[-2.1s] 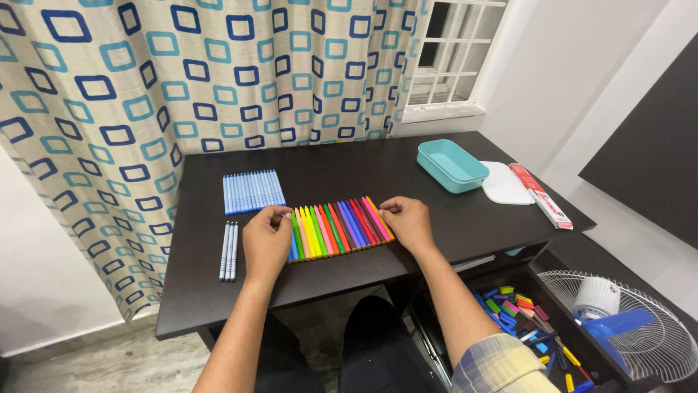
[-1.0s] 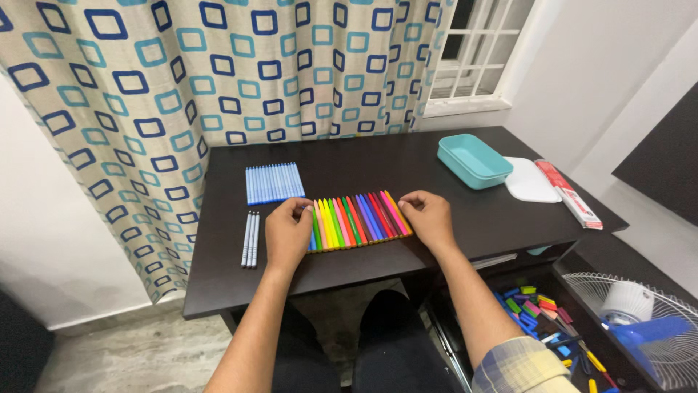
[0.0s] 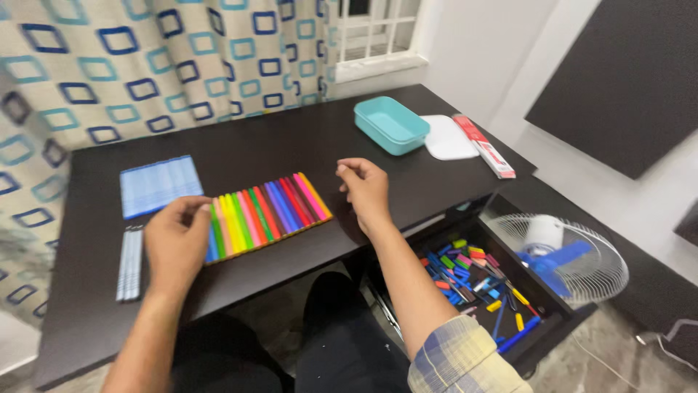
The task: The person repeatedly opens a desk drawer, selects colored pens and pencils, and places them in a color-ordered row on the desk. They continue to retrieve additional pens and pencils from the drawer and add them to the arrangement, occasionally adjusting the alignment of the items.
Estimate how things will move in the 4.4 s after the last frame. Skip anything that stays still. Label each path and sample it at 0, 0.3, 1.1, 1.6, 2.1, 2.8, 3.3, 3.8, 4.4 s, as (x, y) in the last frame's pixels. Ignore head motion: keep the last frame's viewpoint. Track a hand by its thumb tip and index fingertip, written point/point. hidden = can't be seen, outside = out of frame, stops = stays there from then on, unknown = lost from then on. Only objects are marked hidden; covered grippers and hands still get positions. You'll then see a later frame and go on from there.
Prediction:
left hand: (205, 207)/(207, 203) (232, 182)/(233, 177) (470, 238)/(475, 232) (444, 247)/(449, 243) (438, 258)/(441, 252) (437, 264)/(437, 256) (437, 270)/(437, 263) (434, 270)/(437, 267) (434, 264)/(433, 258)
right hand: (339, 167)/(337, 163) (378, 158)/(375, 154) (482, 225)/(479, 223) (483, 266)/(483, 264) (473, 267)/(479, 256) (465, 274)/(475, 254) (488, 258)/(491, 249) (463, 269)/(464, 250) (476, 263)/(471, 250)

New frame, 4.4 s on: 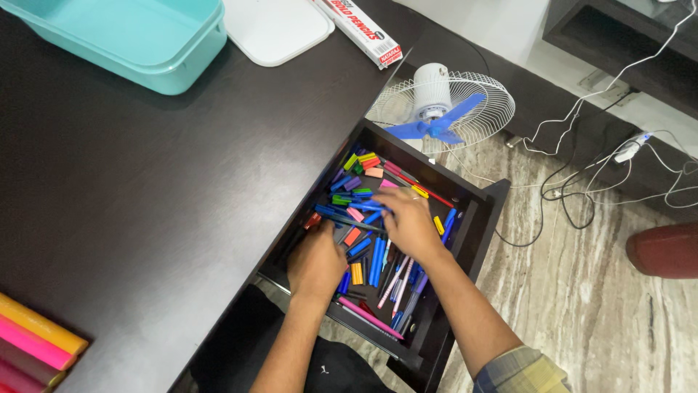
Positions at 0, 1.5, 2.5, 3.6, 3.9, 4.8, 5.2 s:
dark blue pen cap: hidden (390, 203) (397, 188) outside hidden outside outside
left hand: (334, 243)/(329, 230) (343, 247)/(337, 240) (364, 250)/(372, 241) unknown
right hand: (386, 215)/(376, 199) (386, 208)/(389, 198) (397, 197)/(402, 190) outside unknown

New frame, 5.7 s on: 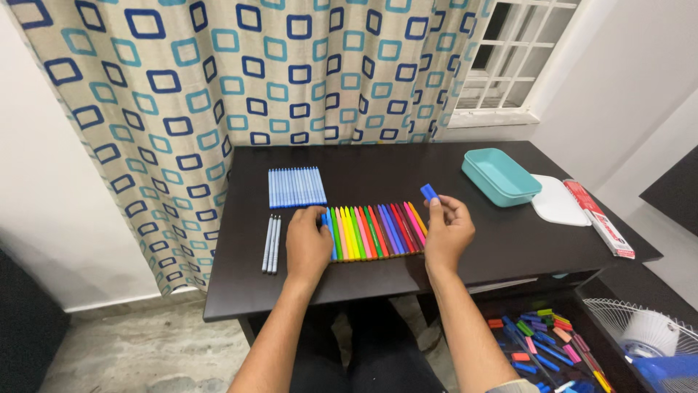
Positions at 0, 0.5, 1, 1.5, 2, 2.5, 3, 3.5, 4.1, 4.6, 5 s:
dark blue marker pen: (392, 229) (392, 229) (392, 229) (392, 229) (401, 252) (401, 253) (398, 242) (333, 188) (349, 212) (354, 214) (355, 215)
dark blue pen cap: (429, 192) (431, 196) (433, 195) (406, 206) (394, 219) (418, 211) (420, 210) (417, 201) (410, 206) (399, 208) (394, 208)
left hand: (322, 226)/(323, 211) (321, 228)/(323, 214) (326, 225)/(325, 213) (322, 226)/(323, 214) (322, 226)/(324, 214) (416, 259)/(395, 266) (413, 270)/(403, 272) (335, 212)/(331, 216) (335, 216)/(331, 211) (335, 215)/(332, 213) (337, 216)/(335, 217)
right hand: (436, 201)/(436, 199) (439, 202)/(439, 199) (440, 201)/(439, 200) (417, 208)/(417, 209) (406, 215)/(406, 216) (428, 209)/(425, 207) (431, 208)/(428, 206) (426, 205)/(423, 196) (412, 211)/(412, 191) (400, 213)/(409, 206) (398, 212)/(404, 209)

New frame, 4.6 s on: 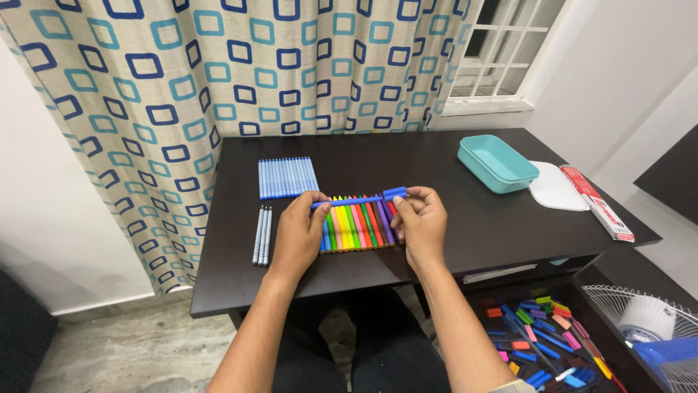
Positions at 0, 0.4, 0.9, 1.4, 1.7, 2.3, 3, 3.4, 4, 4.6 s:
dark blue marker pen: (349, 202) (349, 203) (342, 204) (351, 207) (351, 206) (363, 219) (461, 198) (460, 205) (464, 212) (464, 212)
dark blue pen cap: (395, 193) (390, 194) (373, 195) (375, 199) (375, 197) (387, 193) (453, 181) (451, 193) stops
left hand: (328, 202)/(325, 200) (330, 203)/(328, 204) (325, 204)/(324, 209) (329, 205)/(320, 229) (331, 209)/(325, 218) (359, 242)/(346, 231) (334, 212)/(329, 219) (334, 212)/(329, 220) (335, 209)/(331, 216) (398, 190)/(394, 196)
right hand: (397, 199)/(406, 192) (394, 198)/(401, 195) (383, 204)/(383, 194) (381, 206)/(382, 196) (379, 206)/(384, 196) (375, 208)/(386, 198) (460, 193)/(473, 171) (457, 201)/(461, 195) (477, 192)/(480, 192) (537, 218)/(537, 220)

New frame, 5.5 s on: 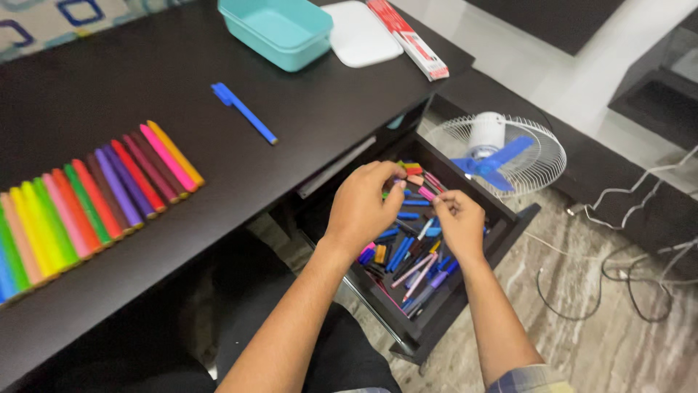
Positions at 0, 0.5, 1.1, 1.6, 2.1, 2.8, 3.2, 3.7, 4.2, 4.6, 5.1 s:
light blue pen cap: (433, 231) (433, 231) (433, 231) (425, 225) (421, 198) (414, 204) (416, 153) (232, 128) outside outside outside
left hand: (401, 186)/(401, 178) (375, 220)/(379, 206) (369, 219)/(376, 210) (369, 223)/(377, 212) (377, 228)/(380, 216) (404, 216)/(399, 214) (403, 167)/(398, 160) (249, 143)/(249, 131) outside outside outside
right hand: (436, 200)/(435, 200) (427, 203)/(427, 203) (444, 225)/(442, 217) (422, 234)/(428, 227) (417, 205)/(419, 196) (415, 207)/(413, 194) (423, 154)/(420, 142) (294, 113)/(290, 94) (7, 152)/outside outside outside

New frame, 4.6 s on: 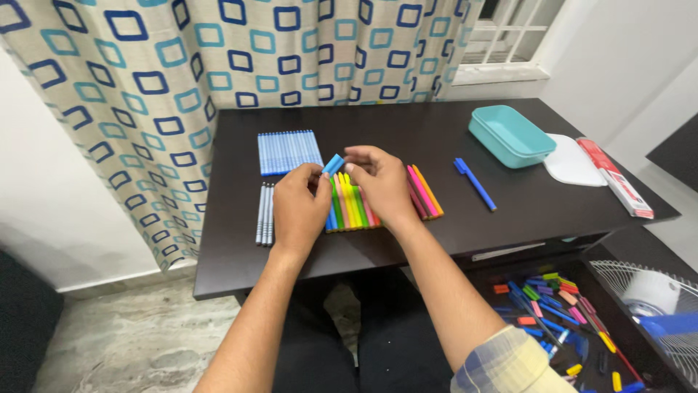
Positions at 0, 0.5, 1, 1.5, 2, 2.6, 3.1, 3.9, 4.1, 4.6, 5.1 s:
light blue marker pen: (333, 212) (333, 212) (327, 212) (330, 224) (335, 240) (342, 227) (376, 135) (372, 161) (373, 163) (372, 164) (367, 167)
light blue pen cap: (333, 165) (319, 161) (320, 164) (324, 168) (324, 171) (321, 166) (329, 172) (327, 170) stops
left hand: (325, 175)/(324, 174) (308, 170)/(308, 166) (310, 172)/(311, 170) (316, 175)/(316, 178) (315, 177)/(316, 178) (312, 175)/(313, 176) (319, 180)/(322, 180) (316, 177)/(317, 174) (316, 176)/(317, 172) (318, 179)/(317, 174) (314, 177)/(312, 169)
right hand: (348, 168)/(345, 153) (341, 192)/(328, 180) (336, 203)/(319, 186) (334, 215)/(329, 204) (320, 248)/(331, 243) (353, 254)/(345, 230) (379, 170)/(385, 145) (409, 166)/(402, 157) stops

